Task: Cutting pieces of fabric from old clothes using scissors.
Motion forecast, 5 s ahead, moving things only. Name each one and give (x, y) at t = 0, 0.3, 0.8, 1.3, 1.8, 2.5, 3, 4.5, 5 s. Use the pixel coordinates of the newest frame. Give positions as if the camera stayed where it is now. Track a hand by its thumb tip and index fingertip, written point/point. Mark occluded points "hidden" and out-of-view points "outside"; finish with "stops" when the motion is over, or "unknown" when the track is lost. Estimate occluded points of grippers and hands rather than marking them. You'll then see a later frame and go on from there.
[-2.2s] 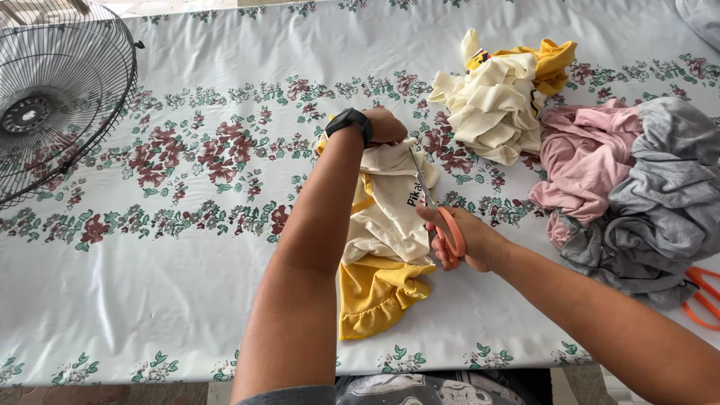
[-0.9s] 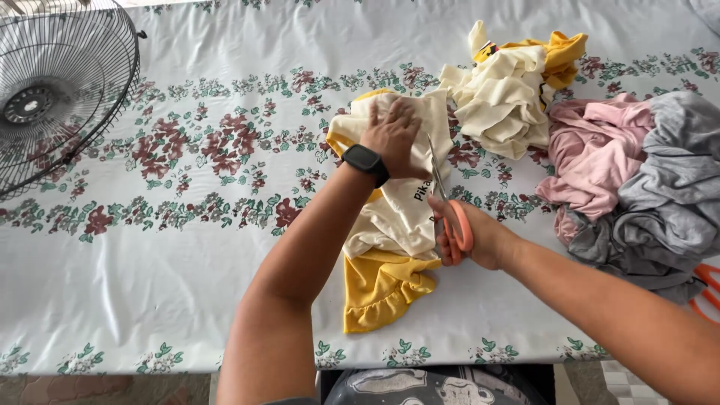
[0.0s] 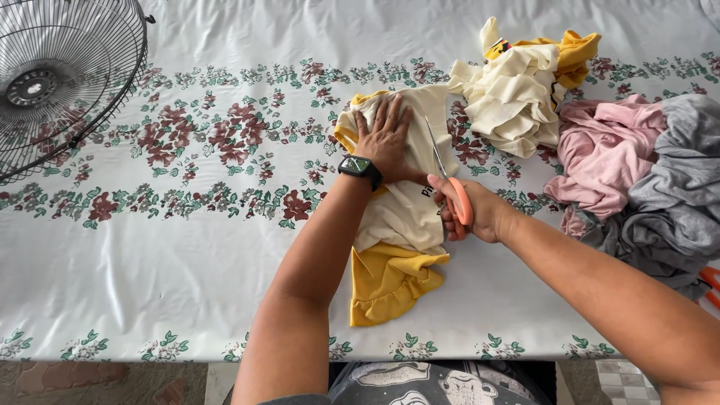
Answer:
orange-handled scissors: (448, 182) (450, 184) (445, 175) (445, 172) (446, 166) (450, 161) (445, 152) (446, 139) (427, 155)
left hand: (434, 181)/(407, 108) (434, 184)/(408, 107) (428, 195)/(407, 117) (431, 203)/(414, 117) (430, 210)/(418, 143) (431, 219)/(434, 175) (430, 224)/(435, 182) (429, 228)/(438, 190) (394, 164)/(396, 154)
right hand: (432, 176)/(438, 198) (436, 176)/(441, 200) (432, 166)/(434, 192) (431, 159)/(435, 187) (433, 158)/(436, 183) (434, 152)/(439, 175) (426, 151)/(440, 165) (428, 136)/(437, 156) (436, 174)/(438, 154)

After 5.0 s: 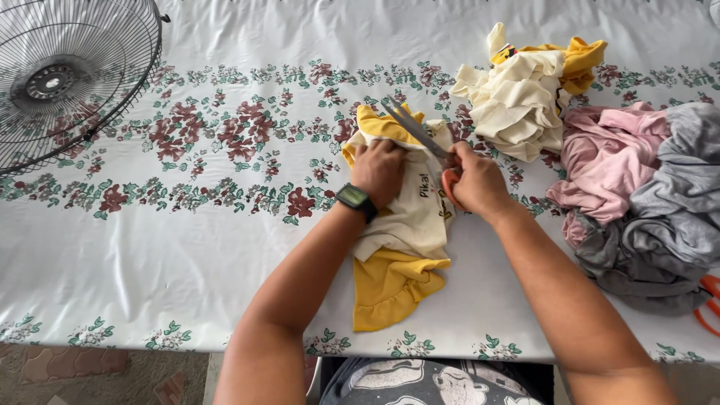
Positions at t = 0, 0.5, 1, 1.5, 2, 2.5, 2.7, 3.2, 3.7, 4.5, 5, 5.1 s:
orange-handled scissors: (439, 154) (496, 127) (547, 115) (430, 171) (510, 124) (501, 128) (509, 130) (481, 144) (481, 139) (468, 193) (474, 199) (477, 202)
cream and yellow shirt: (407, 214) (408, 215) (424, 221) (397, 222) (440, 176) (440, 170) (444, 167) (441, 162) (427, 147) (420, 144) (421, 132) (419, 125)
small cream fabric scrap: (441, 135) (463, 153) (566, 61) hidden hidden hidden hidden hidden hidden hidden hidden hidden
left hand: (404, 163)/(407, 153) (454, 162)/(462, 148) (516, 79)/(558, 19) (397, 172)/(388, 138) (421, 105)/(434, 79) (417, 133)/(412, 106) (402, 116)/(421, 64) (413, 153)/(415, 122) (381, 130)/(376, 105) (429, 217)/(427, 202) (413, 175)/(411, 169) (400, 155)/(406, 146)
right hand: (447, 174)/(450, 154) (474, 155)/(495, 135) (514, 138)/(544, 119) (433, 194)/(434, 184) (490, 150)/(516, 135) (480, 156)/(500, 139) (489, 156)/(505, 142) (485, 163)/(488, 151) (475, 158)/(481, 149) (463, 212)/(453, 181) (481, 212)/(482, 227) (487, 212)/(470, 217)

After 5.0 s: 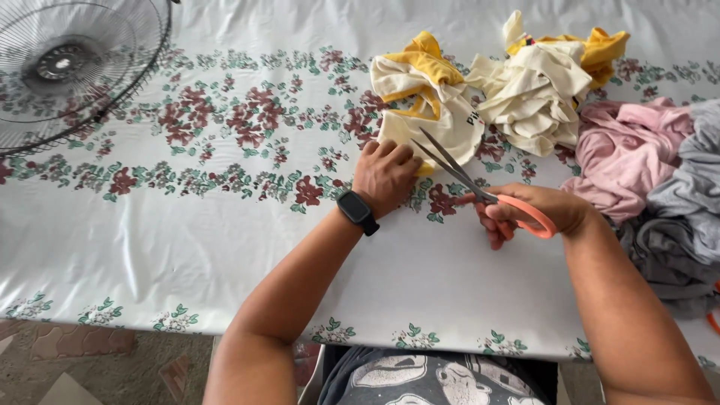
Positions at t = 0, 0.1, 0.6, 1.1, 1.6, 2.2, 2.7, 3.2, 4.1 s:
orange-handled scissors: (481, 195) (484, 198) (484, 200) (481, 206) (472, 201) (468, 204) (466, 207) (464, 208) (456, 203)
cream and yellow shirt: (430, 124) (429, 117) (442, 111) (447, 112) (441, 115) (434, 115) (431, 118) (433, 117) (426, 118)
left hand: (420, 168)/(418, 162) (407, 148)/(414, 138) (430, 159)/(426, 157) (420, 159)/(419, 153) (436, 174)/(438, 172) (431, 180)/(433, 179) (433, 181)/(434, 181) (436, 190)/(436, 188) (443, 200)/(440, 196)
right hand: (488, 208)/(488, 224) (494, 208)/(476, 213) (488, 208)/(489, 230) (485, 213)/(493, 236) (473, 213)/(488, 232) (464, 218)/(479, 237) (460, 214)/(478, 237) (458, 219)/(470, 238) (449, 214)/(466, 234)

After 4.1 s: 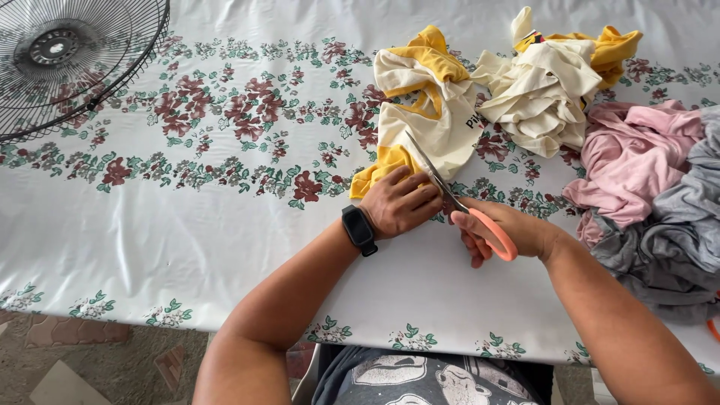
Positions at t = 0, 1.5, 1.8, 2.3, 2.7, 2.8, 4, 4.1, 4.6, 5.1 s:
orange-handled scissors: (459, 206) (481, 194) (485, 196) (486, 199) (477, 199) (475, 198) (462, 195) (463, 195) (463, 200) (471, 195)
left hand: (446, 202)/(443, 198) (389, 146)/(380, 130) (399, 153)/(394, 141) (412, 169)/(414, 156) (419, 174)/(420, 155) (419, 173)/(420, 154) (414, 167)/(402, 147) (414, 167)/(402, 145) (415, 179)/(408, 154) (375, 136)/(378, 129)
right hand: (452, 217)/(468, 238) (483, 212)/(481, 217) (489, 216)/(484, 219) (495, 225)/(473, 213) (482, 229)/(458, 209) (482, 228)/(455, 208) (463, 230)/(443, 201) (466, 225)/(450, 209) (468, 236)/(449, 211) (476, 223)/(454, 205)

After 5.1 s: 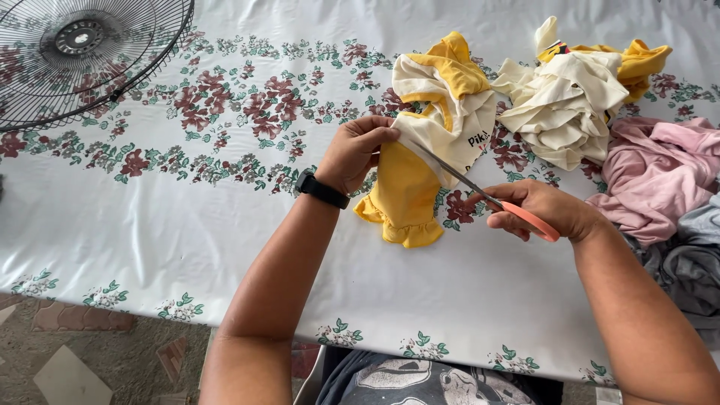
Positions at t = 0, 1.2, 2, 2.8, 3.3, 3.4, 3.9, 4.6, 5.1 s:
orange-handled scissors: (486, 197) (478, 199) (475, 200) (472, 199) (465, 201) (463, 201) (485, 181) (461, 174) (504, 192)
cream and yellow shirt: (447, 124) (452, 125) (451, 124) (451, 125) (453, 125) (453, 126) (448, 128) (448, 130) (460, 157)
yellow ruffled sleeve piece: hidden hidden hidden hidden hidden hidden (412, 230) (444, 281) (384, 186)
left hand: (393, 134)/(397, 127) (422, 163)/(422, 127) (432, 175)/(430, 120) (436, 186)/(438, 141) (442, 203)/(451, 159) (442, 205)/(452, 159) (409, 190)/(417, 129) (419, 265)/(457, 260) (395, 160)/(381, 164)
right hand: (490, 225)/(468, 206) (485, 232)/(466, 217) (482, 231)/(466, 223) (473, 230)/(464, 220) (466, 232)/(465, 226) (461, 230)/(468, 228) (459, 207)/(467, 179) (472, 193)/(469, 170) (512, 224)/(504, 190)

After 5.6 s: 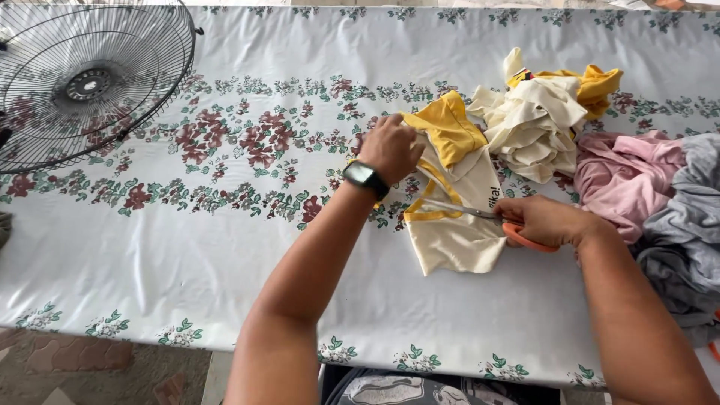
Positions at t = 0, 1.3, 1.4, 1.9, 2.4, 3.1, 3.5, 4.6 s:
orange-handled scissors: (493, 216) (501, 114) (530, 102) (563, 166) (516, 173) (552, 143) (520, 174) (608, 76)
cream and yellow shirt: (452, 189) (464, 200) (465, 186) (435, 190) (446, 176) (456, 168) (444, 176) (486, 149)
left hand: (422, 144)/(414, 142) (458, 223)/(452, 154) (443, 240)/(437, 209) (374, 127)/(382, 114) (419, 172)/(399, 182) (456, 212)/(459, 241) (447, 211)/(460, 210) (420, 177)/(410, 144)
right hand: (512, 235)/(498, 222) (470, 140)/(487, 115) (493, 118)/(515, 96) (532, 171)/(529, 148) (503, 193)/(513, 185) (520, 159)/(536, 147) (501, 207)/(509, 195) (598, 83)/(609, 82)

